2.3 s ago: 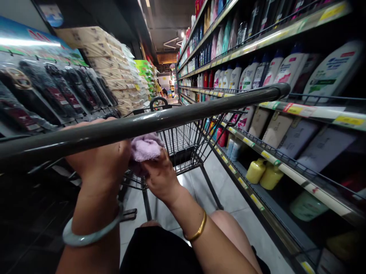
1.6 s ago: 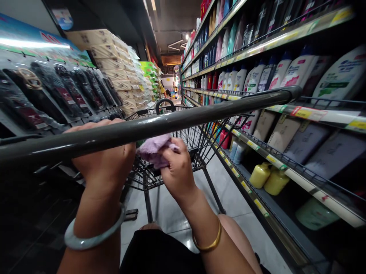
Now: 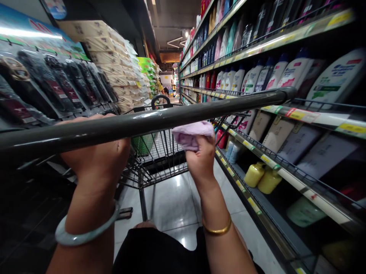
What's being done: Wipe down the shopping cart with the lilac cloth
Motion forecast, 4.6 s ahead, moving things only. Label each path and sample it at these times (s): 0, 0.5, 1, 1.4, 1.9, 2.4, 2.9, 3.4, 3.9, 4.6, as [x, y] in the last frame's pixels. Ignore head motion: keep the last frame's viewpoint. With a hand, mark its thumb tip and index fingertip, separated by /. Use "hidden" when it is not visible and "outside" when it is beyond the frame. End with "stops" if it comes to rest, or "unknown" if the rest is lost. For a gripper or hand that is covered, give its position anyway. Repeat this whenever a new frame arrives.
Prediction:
lilac cloth: [192, 134] [165, 145] [186, 137] [173, 142] [171, 144] [170, 139] [178, 148] [186, 146] [196, 144] [196, 155]
black wire shopping cart: [167, 145] [168, 144] [164, 145] [164, 145] [164, 145] [164, 146] [166, 146] [178, 142] [190, 138] [173, 130]
left hand: [124, 126]/[127, 127] [125, 128]/[123, 128] [124, 126]/[125, 131] [124, 125]/[121, 131] [124, 123]/[125, 128] [125, 126]/[128, 130] [141, 123]/[144, 123] unknown
right hand: [189, 148]/[182, 135] [168, 156]/[160, 146] [183, 149]/[177, 132] [172, 151]/[174, 128] [169, 147]/[170, 122] [170, 150]/[173, 126] [174, 153]/[184, 136] unknown

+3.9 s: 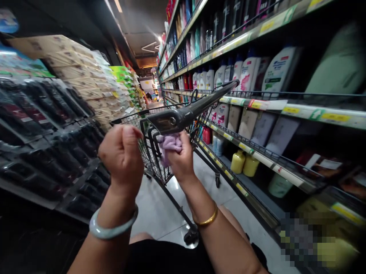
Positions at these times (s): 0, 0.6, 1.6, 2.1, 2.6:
lilac cloth: [169, 145] [172, 155] [210, 148] [211, 142] [214, 136]
black wire shopping cart: [163, 141] [145, 136] [144, 143] [144, 143] [146, 148]
left hand: [126, 130]/[141, 140] [150, 130]/[153, 142] [163, 131]/[167, 133] [179, 127]/[180, 129] [183, 133]/[182, 130]
right hand: [165, 146]/[169, 129] [175, 152]/[174, 143] [189, 164]/[191, 152] [201, 152]/[199, 147] [207, 148]/[204, 140]

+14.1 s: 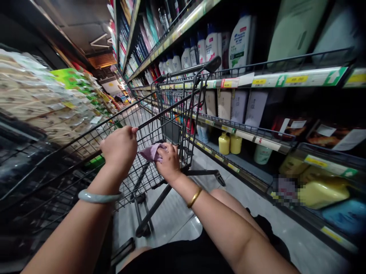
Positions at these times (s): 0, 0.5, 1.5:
lilac cloth: [152, 152] [150, 145] [149, 142]
black wire shopping cart: [137, 145] [132, 148] [142, 153]
left hand: [136, 128]/[134, 137] [140, 123]/[138, 130] [152, 119]/[151, 121]
right hand: [157, 156]/[154, 150] [154, 151]/[153, 144] [148, 147]/[152, 139]

